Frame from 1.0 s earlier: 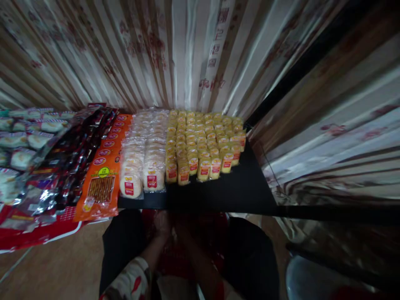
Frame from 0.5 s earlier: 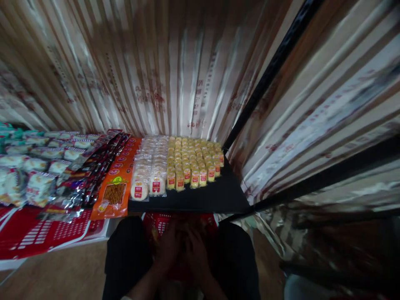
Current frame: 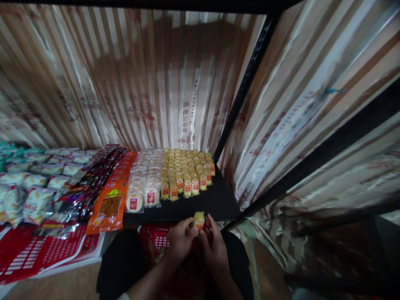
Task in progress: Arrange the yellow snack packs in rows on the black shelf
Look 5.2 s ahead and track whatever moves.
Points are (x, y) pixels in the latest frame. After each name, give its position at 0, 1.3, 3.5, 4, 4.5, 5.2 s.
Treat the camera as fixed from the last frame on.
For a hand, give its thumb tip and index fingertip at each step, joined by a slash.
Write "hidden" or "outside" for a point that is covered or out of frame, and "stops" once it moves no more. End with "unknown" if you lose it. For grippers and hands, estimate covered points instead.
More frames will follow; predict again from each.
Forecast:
yellow snack pack with red label: (199, 221) (221, 175) (213, 173) stops
left hand: (194, 228)/(195, 220) (215, 197)/(216, 188) (174, 237)/(175, 238) unknown
right hand: (203, 230)/(206, 217) (218, 177)/(224, 171) (177, 250)/(173, 251) unknown

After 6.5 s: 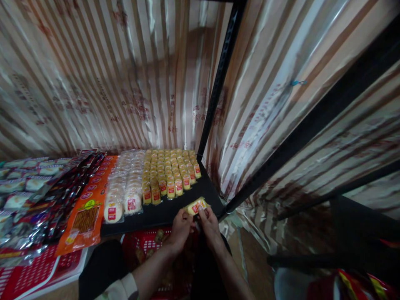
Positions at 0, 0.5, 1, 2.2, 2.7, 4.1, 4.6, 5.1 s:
yellow snack pack with red label: (196, 207) (199, 183) (194, 180) stops
left hand: (192, 215)/(191, 211) (194, 207)/(200, 199) (192, 205)/(197, 191) (194, 204)/(198, 193) (169, 261)/(173, 248) unknown
right hand: (200, 207)/(197, 205) (200, 183)/(199, 177) (197, 183)/(198, 175) (199, 183)/(199, 178) (162, 239)/(160, 241) unknown

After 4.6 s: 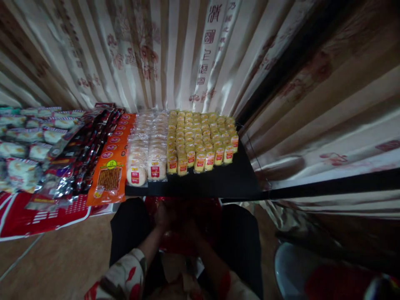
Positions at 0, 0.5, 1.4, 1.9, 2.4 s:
yellow snack pack with red label: hidden (186, 211) (218, 213) (229, 202) (251, 175)
left hand: (171, 207)/(169, 204) (181, 213)/(178, 206) (210, 210)/(210, 200) (230, 213)/(222, 200) (233, 192)/(240, 179)

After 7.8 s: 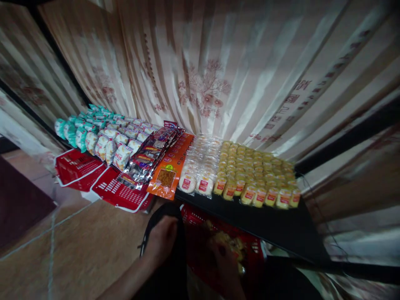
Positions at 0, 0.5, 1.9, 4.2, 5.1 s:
yellow snack pack with red label: hidden (260, 222) (239, 195) (238, 198) (238, 198)
left hand: (171, 225)/(175, 219) (259, 219)/(257, 215) (239, 202)/(237, 201) (217, 236)/(218, 239) unknown

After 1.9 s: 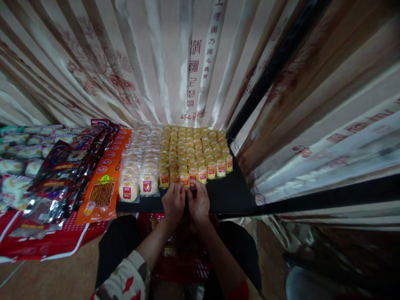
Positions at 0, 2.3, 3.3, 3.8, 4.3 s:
left hand: (183, 188)/(183, 186) (177, 224)/(179, 226) unknown

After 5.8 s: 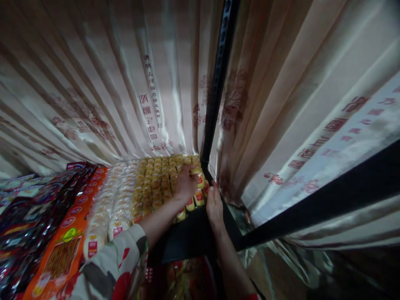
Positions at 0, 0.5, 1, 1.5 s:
yellow snack pack with red label: (198, 178) (206, 156) (209, 159) hidden
left hand: (195, 175)/(196, 167) (204, 156)/(206, 149) (207, 157)/(209, 152) (207, 162)/(207, 160)
right hand: (212, 186)/(213, 181) (206, 183)/(207, 177) stops

